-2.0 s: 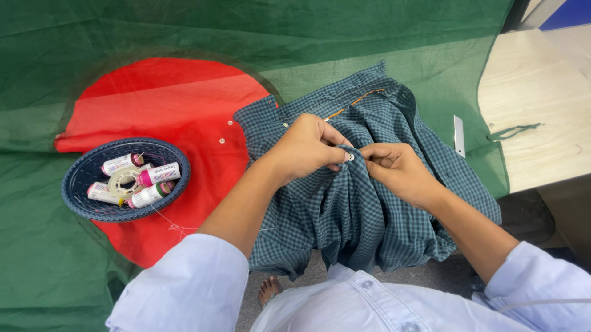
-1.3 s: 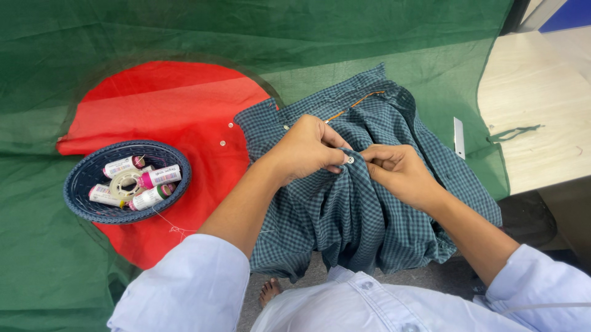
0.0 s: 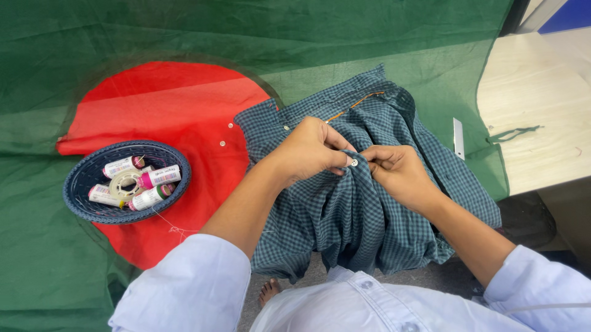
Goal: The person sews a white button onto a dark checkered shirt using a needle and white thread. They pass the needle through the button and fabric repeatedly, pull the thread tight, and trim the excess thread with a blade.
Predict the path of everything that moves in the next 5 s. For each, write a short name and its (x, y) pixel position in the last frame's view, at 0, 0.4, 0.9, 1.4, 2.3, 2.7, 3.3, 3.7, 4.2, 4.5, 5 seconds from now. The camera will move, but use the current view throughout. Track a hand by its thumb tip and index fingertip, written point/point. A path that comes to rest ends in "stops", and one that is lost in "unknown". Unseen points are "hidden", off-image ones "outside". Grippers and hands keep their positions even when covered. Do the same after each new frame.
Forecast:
white button: (354, 162) (355, 163) (355, 163) (357, 164) (353, 159) (347, 159) (338, 158) (338, 159) (343, 159) stops
needle with white thread: hidden hidden hidden hidden (356, 158) (352, 161) (413, 134) (492, 138) (410, 151) (351, 164) (349, 162)
left hand: (350, 160)/(355, 156) (351, 161)/(357, 157) (351, 162)/(357, 158) (352, 164)/(357, 158) (350, 157)/(353, 153) (347, 155)/(350, 150) (334, 158)/(337, 153) (334, 158)/(337, 154) (337, 159)/(341, 153) (338, 157)/(341, 152) (339, 156)/(343, 148)
right hand: (362, 166)/(351, 163) (362, 164)/(354, 162) (364, 163)/(355, 160) (362, 163)/(355, 160) (370, 153)/(364, 146) (354, 168)/(355, 158) (437, 123)/(433, 129) (546, 119)/(546, 124) (422, 140)/(422, 138) (357, 163)/(350, 166) (352, 166)/(348, 173)

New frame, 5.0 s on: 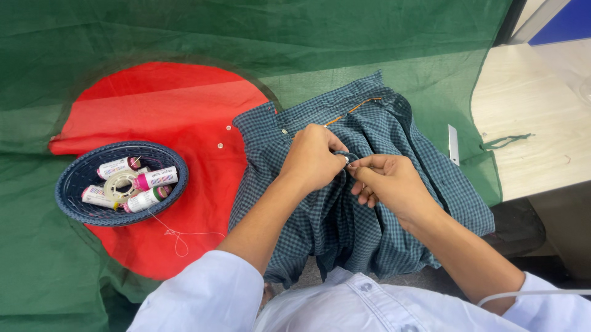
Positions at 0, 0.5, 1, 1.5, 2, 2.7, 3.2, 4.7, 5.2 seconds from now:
white button: (346, 160) (348, 162) (350, 164) (352, 167) (354, 172) (348, 169) (344, 161) (352, 165) (356, 166)
needle with white thread: (349, 164) (351, 161) (351, 163) (356, 169) (359, 171) (396, 158) (444, 145) hidden hidden
left hand: (339, 158)/(344, 150) (345, 158)/(348, 156) (345, 163)/(347, 155) (347, 167)/(356, 160) (346, 172)/(358, 162) (343, 170)/(349, 163) (340, 162)/(345, 156) (347, 164)/(354, 159) (352, 165)/(357, 159)
right hand: (352, 167)/(347, 174) (354, 165)/(352, 173) (354, 170)/(348, 168) (365, 162)/(354, 164) (359, 159)/(354, 170) (408, 142)/(400, 154) (458, 138)/(453, 137) (365, 169)/(353, 170) (364, 174)/(350, 173)

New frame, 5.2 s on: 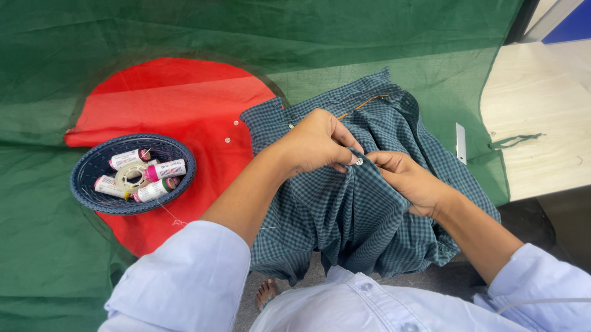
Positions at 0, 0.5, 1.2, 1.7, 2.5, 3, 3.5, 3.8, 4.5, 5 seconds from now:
left hand: (356, 161)/(360, 154) (357, 161)/(362, 154) (356, 159)/(363, 153) (356, 157)/(363, 151) (359, 158)/(364, 151) (360, 159)/(365, 152) (359, 158)/(366, 152) (358, 158)/(363, 152) (345, 160)/(341, 131) (350, 168)/(345, 137)
right hand: (367, 170)/(353, 169) (365, 166)/(356, 166) (367, 165)/(361, 161) (366, 168)/(361, 160) (367, 173)/(358, 166) (369, 171)/(361, 165) (367, 166)/(362, 164) (367, 165)/(363, 162) (378, 164)/(389, 146) (371, 161)/(374, 153)

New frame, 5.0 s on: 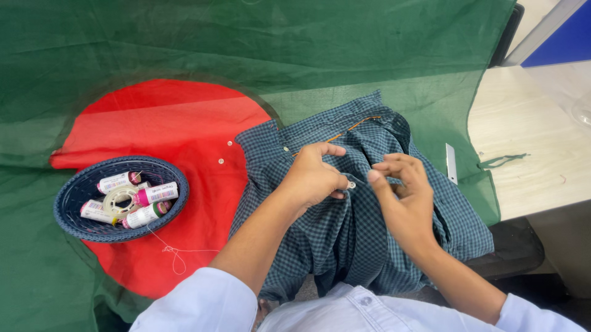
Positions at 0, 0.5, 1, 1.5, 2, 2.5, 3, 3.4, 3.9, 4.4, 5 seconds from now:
needle with white thread: (354, 183) (355, 185) (351, 190) (354, 190) (375, 167) (522, 119) (369, 189) (353, 186) (354, 183) stops
left hand: (347, 184)/(341, 153) (348, 183)/(341, 154) (348, 183)/(342, 157) (351, 189)/(345, 160) (341, 187)/(340, 166) (339, 186)/(343, 183) (340, 177)/(343, 173) (341, 178)/(344, 173) (345, 180)/(347, 173) (347, 181)/(352, 175) (341, 182)/(351, 175)
right hand: (367, 177)/(370, 169) (394, 176)/(400, 166) (357, 194)/(357, 187) (360, 188)/(362, 190) (399, 147)/(397, 152) (569, 106)/(562, 119) (375, 196)/(366, 192) (358, 194)/(353, 195) (357, 190)/(351, 195) (358, 185)/(352, 188) (359, 174)/(351, 180)

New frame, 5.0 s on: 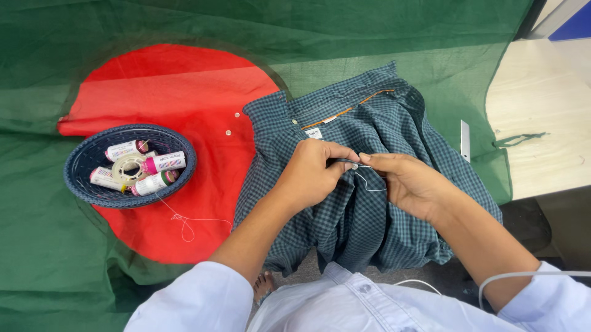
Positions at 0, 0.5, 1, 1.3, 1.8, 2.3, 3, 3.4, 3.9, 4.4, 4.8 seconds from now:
white button: (355, 166) (354, 165) (350, 164) (346, 164) (347, 163) (342, 164) hidden hidden hidden hidden hidden
needle with white thread: (360, 163) (360, 160) (417, 142) (464, 145) (377, 162) (347, 177) (335, 196) (345, 179) stops
left hand: (349, 164)/(360, 158) (347, 163)/(357, 155) (347, 164)/(352, 157) (344, 164)/(350, 158) (343, 162)/(348, 157) (330, 162)/(327, 141) (339, 172)/(334, 186) (334, 174)/(337, 187) (338, 169)/(345, 181) stops
right hand: (368, 156)/(359, 162) (360, 153)/(351, 159) (431, 132)/(430, 135) (485, 142)/(481, 141) (390, 156)/(377, 154) (351, 180)/(350, 175) (341, 201)/(337, 192) (350, 187)/(347, 179) (355, 187)/(350, 177) stops

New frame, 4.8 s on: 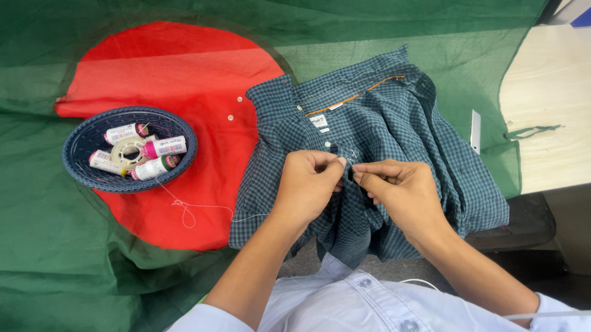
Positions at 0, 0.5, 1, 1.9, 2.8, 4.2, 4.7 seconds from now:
needle with white thread: (352, 169) (354, 164) (353, 164) (360, 165) (362, 160) (379, 144) (361, 156)
left hand: (344, 159)/(350, 173) (346, 160)/(354, 171) (347, 159)/(353, 170) (356, 158)/(364, 165) (356, 155)/(361, 167) (365, 158)/(362, 160) (356, 148)/(359, 155)
right hand: (359, 177)/(353, 168) (360, 175)/(356, 168) (361, 176)/(355, 169) (364, 173)/(359, 170) (368, 166)/(364, 165) (384, 135)/(382, 139) (363, 165)/(360, 166)

